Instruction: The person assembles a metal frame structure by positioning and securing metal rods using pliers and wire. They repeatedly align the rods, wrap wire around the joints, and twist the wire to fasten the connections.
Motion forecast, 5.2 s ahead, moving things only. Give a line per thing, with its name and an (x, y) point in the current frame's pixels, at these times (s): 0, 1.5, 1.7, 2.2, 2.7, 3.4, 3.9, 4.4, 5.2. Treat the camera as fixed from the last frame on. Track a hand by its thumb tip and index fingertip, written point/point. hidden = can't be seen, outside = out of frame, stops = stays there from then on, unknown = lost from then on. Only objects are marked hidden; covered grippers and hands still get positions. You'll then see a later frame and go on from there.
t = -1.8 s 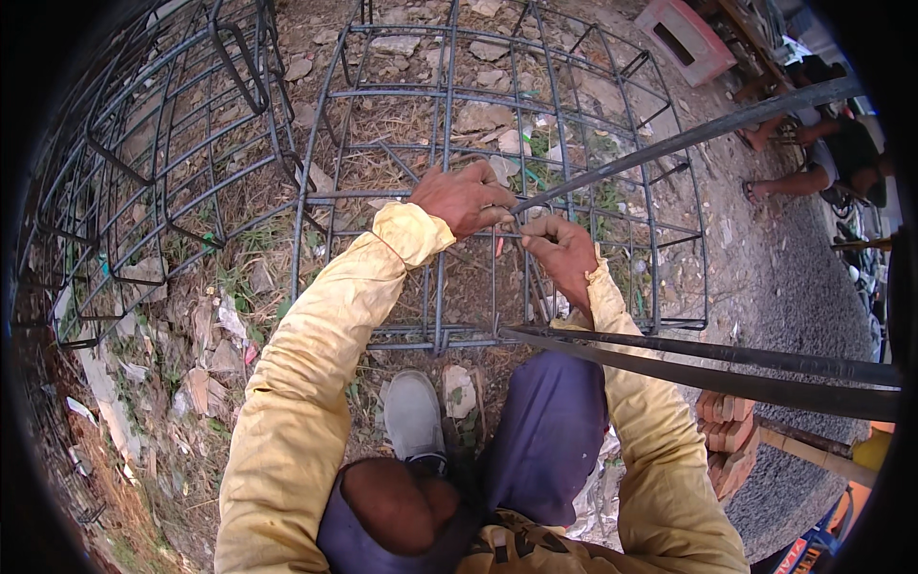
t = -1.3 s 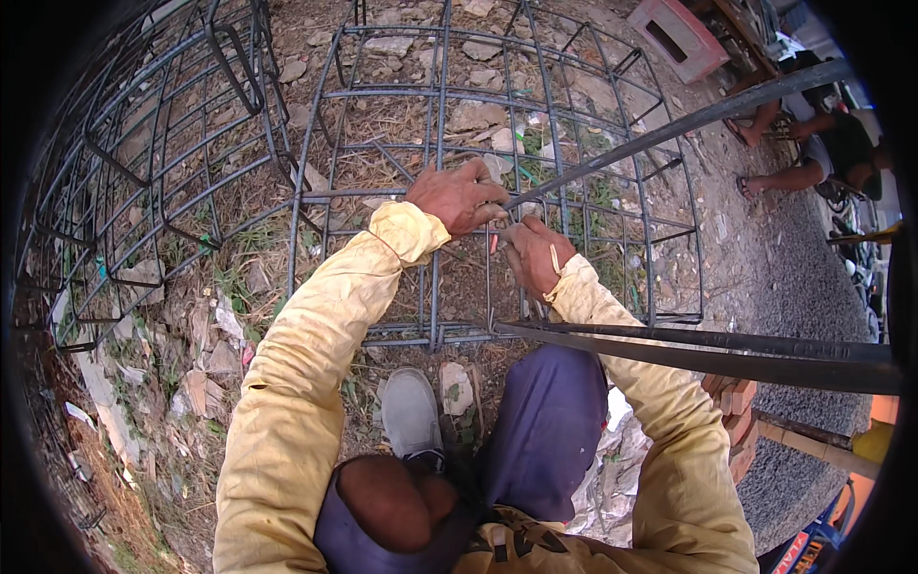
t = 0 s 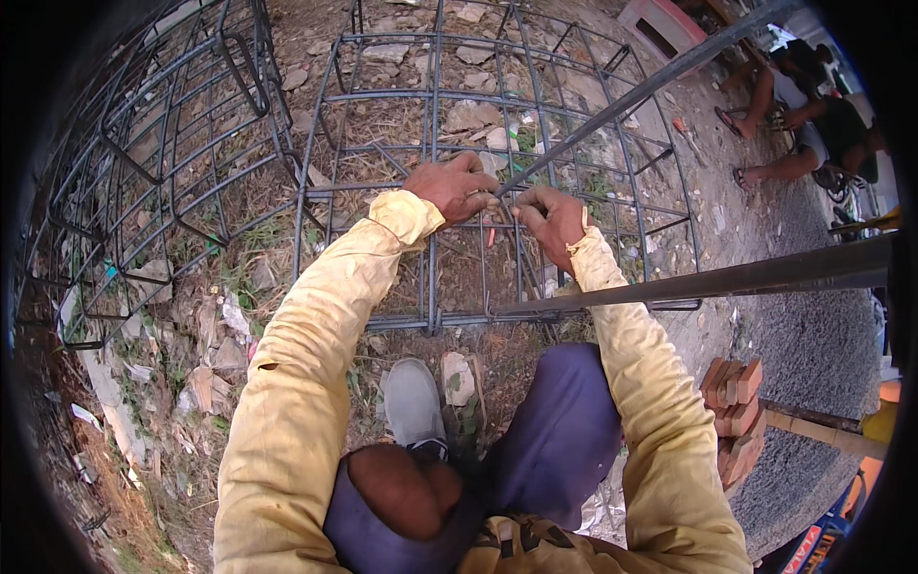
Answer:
orange-handled pliers: hidden (552, 409) (571, 409) (640, 346) (557, 232) (544, 219) (537, 230) (548, 237) (555, 244)
left hand: (491, 204)/(493, 188) (491, 193)/(467, 182) (510, 184)/(480, 189) (497, 172)/(479, 170) (498, 172)/(474, 169) (513, 172)/(481, 161) (510, 174)/(480, 165) (510, 176)/(479, 171) (491, 172)/(467, 167)
right hand: (525, 210)/(527, 199) (548, 418)/(551, 410) (573, 403)/(575, 394) (635, 370)/(634, 341) (547, 268)/(540, 243) (546, 266)/(535, 232) (545, 268)/(535, 243) (561, 268)/(561, 270) (569, 257)/(560, 279)

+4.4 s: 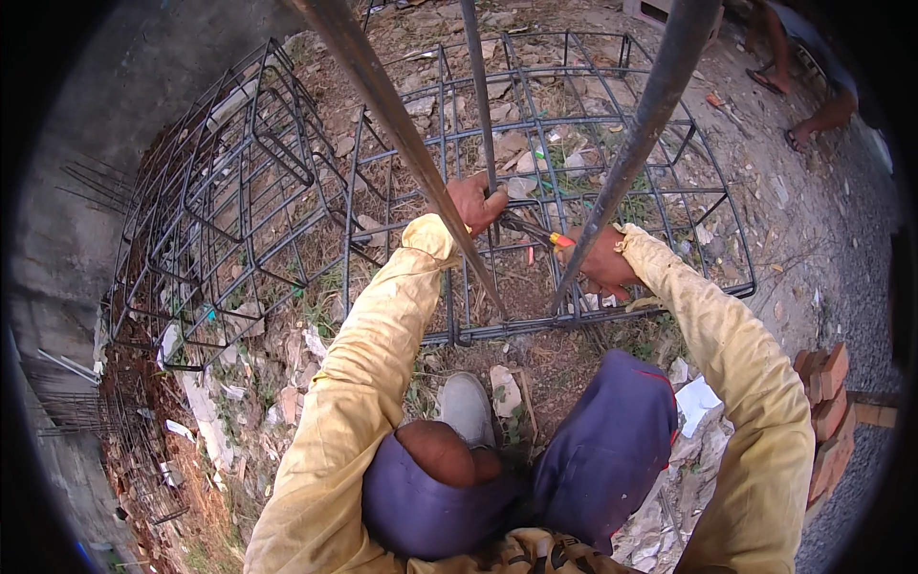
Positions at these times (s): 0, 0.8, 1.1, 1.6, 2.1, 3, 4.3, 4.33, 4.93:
orange-handled pliers: (554, 240) (558, 245) (556, 248) (550, 248) (554, 239) (554, 201) (559, 247) stops
right hand: (570, 266)/(576, 270) (572, 253)/(574, 278) (580, 269)/(575, 269) (565, 278)/(564, 268) (583, 268)/(590, 235) (588, 233)/(599, 219) (567, 274)/(582, 272) (571, 274)/(584, 266) (569, 238)/(587, 274)

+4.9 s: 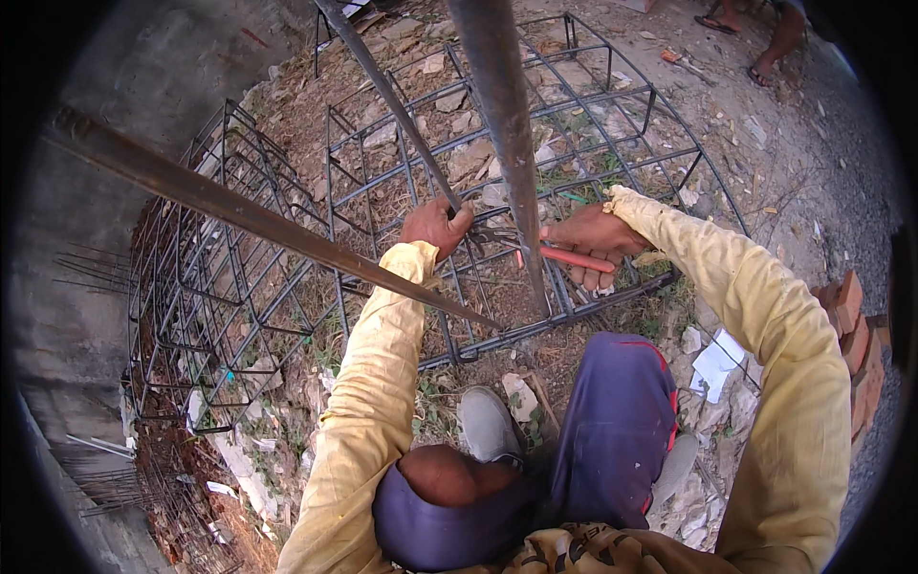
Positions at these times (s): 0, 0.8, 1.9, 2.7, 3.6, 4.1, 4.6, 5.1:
orange-handled pliers: (539, 243) (529, 221) (533, 249) (535, 222) (518, 223) (531, 237) (530, 237) (536, 225)
left hand: (472, 206)/(460, 209) (472, 207)/(458, 212) (468, 205)/(461, 209) (471, 206)/(461, 205) (468, 207)/(457, 205) (470, 210)/(458, 206) (473, 208)/(458, 205) (483, 200)/(473, 195)
right hand: (544, 239)/(571, 270) (562, 237)/(557, 202) (561, 283)/(570, 267) (562, 249)/(559, 234) (542, 237)/(556, 213) (528, 246)/(552, 256) (527, 226)/(557, 256) (536, 215)/(577, 228)

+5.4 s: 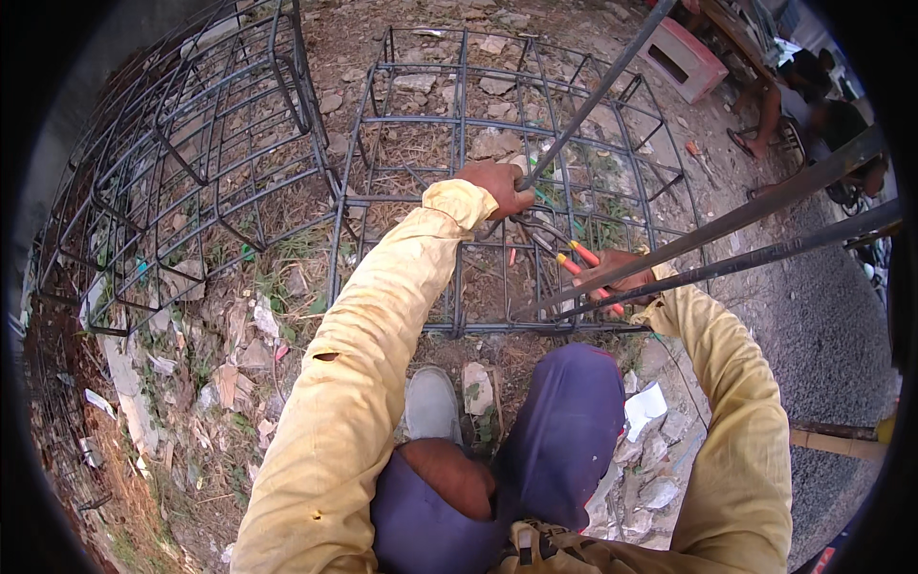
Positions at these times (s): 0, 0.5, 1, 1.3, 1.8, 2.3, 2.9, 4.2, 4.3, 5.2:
orange-handled pliers: (568, 254) (580, 257) (579, 258) (581, 255) (582, 261) (577, 258) (643, 289) (520, 407) (502, 412) (489, 391)
short piece of thin wire: hidden hidden hidden hidden hidden hidden hidden (543, 369) (528, 363) (491, 315)
left hand: (530, 195)/(512, 186) (535, 204)/(517, 194) (540, 204)/(519, 192) (534, 222)/(519, 192) (542, 318)/(546, 305) (544, 301)/(551, 297) (563, 291)/(563, 291) (510, 419)/(514, 398) (508, 413)/(514, 398) (497, 385)/(522, 373)
right hand: (574, 281)/(579, 287) (593, 286)/(605, 246) (606, 251)/(586, 290) (585, 258)/(598, 278) (597, 288)/(604, 287) (598, 260)/(597, 266) (632, 329)/(636, 317) (570, 373)/(571, 366) (554, 363)/(557, 359) (511, 315)/(522, 309)

